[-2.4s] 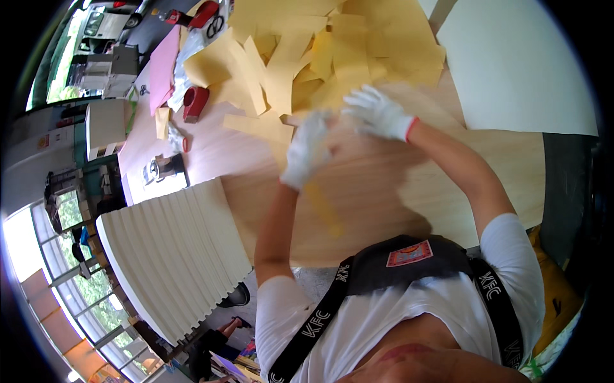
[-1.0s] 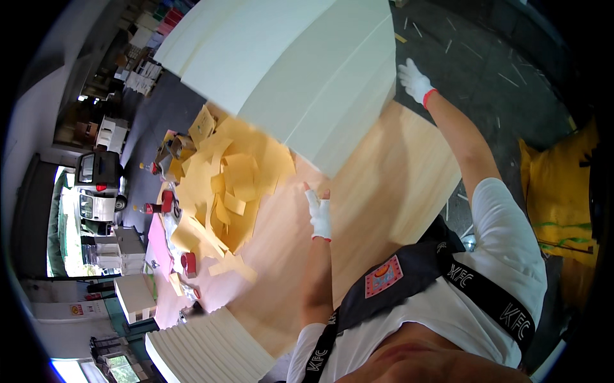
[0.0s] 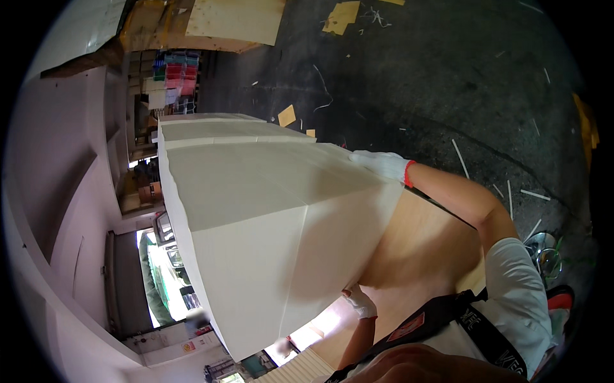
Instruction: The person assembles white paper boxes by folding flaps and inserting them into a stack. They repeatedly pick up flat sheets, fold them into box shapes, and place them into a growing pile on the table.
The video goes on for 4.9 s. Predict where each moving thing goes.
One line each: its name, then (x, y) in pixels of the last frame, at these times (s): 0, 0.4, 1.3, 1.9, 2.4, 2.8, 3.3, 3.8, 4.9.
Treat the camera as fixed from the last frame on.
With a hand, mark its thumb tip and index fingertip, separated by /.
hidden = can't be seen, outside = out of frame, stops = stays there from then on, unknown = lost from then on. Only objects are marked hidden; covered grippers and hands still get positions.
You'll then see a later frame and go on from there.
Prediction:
tall stack of white paper: (283, 235) (283, 235) (301, 247) (313, 283) (319, 309) (328, 322) (346, 336) (354, 342) (354, 342)
left hand: (341, 292)/(341, 275) (337, 286)/(331, 276) (396, 288)/(392, 274) (353, 326)/(347, 316) (363, 340)/(365, 328) (353, 338)/(353, 326) (359, 315)/(353, 300) (371, 318)/(367, 305) outside
right hand: (350, 158)/(356, 165) (387, 200)/(378, 188) (405, 177)/(400, 164) (417, 246)/(410, 228) (342, 193)/(355, 185) (433, 209)/(433, 193) (495, 217)/(488, 189) (496, 207)/(487, 184) (512, 220)/(503, 207)

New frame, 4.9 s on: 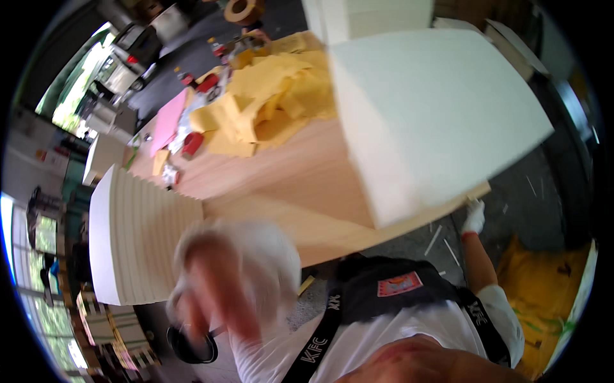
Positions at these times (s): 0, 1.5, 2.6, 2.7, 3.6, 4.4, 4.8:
bundle of white sheets: hidden (511, 93) (514, 91) (514, 91) (464, 107) (214, 105) (180, 207)
left hand: (165, 303)/(170, 277) (521, 124)/(511, 95) (520, 121)/(510, 92) (519, 119)/(510, 91) (523, 101)/(522, 79) (104, 134)/(114, 97) (135, 231)/(133, 192)
right hand: (480, 202)/(473, 197) (483, 212)/(468, 207) (478, 214)/(463, 210) (477, 214)/(462, 211) (510, 143)/(527, 105) (389, 200)/(400, 131) (340, 250)/(328, 218)

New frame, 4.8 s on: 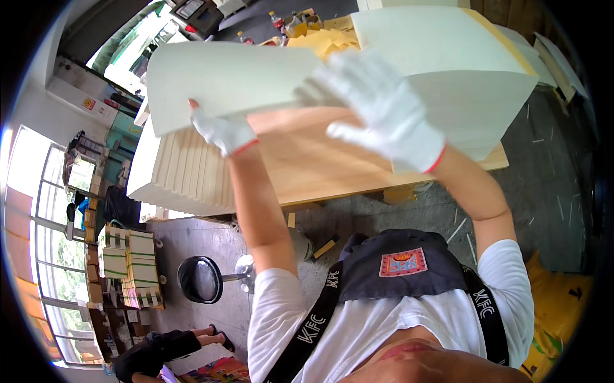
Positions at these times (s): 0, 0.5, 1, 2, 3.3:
bundle of white sheets: (235, 81) (272, 126) (307, 159) stops
bundle of white sheets with yellow strip: (441, 40) (441, 40) (441, 40) (447, 43) (456, 24)
left hand: (195, 95)/(200, 76) (278, 136)/(260, 125) (284, 177)/(278, 175) (497, 39)/(505, 40) (507, 61)/(495, 45)
right hand: (342, 117)/(327, 67) (313, 162)/(311, 148) (333, 169)/(345, 161) (390, 181)/(388, 164) (440, 180)/(434, 165)

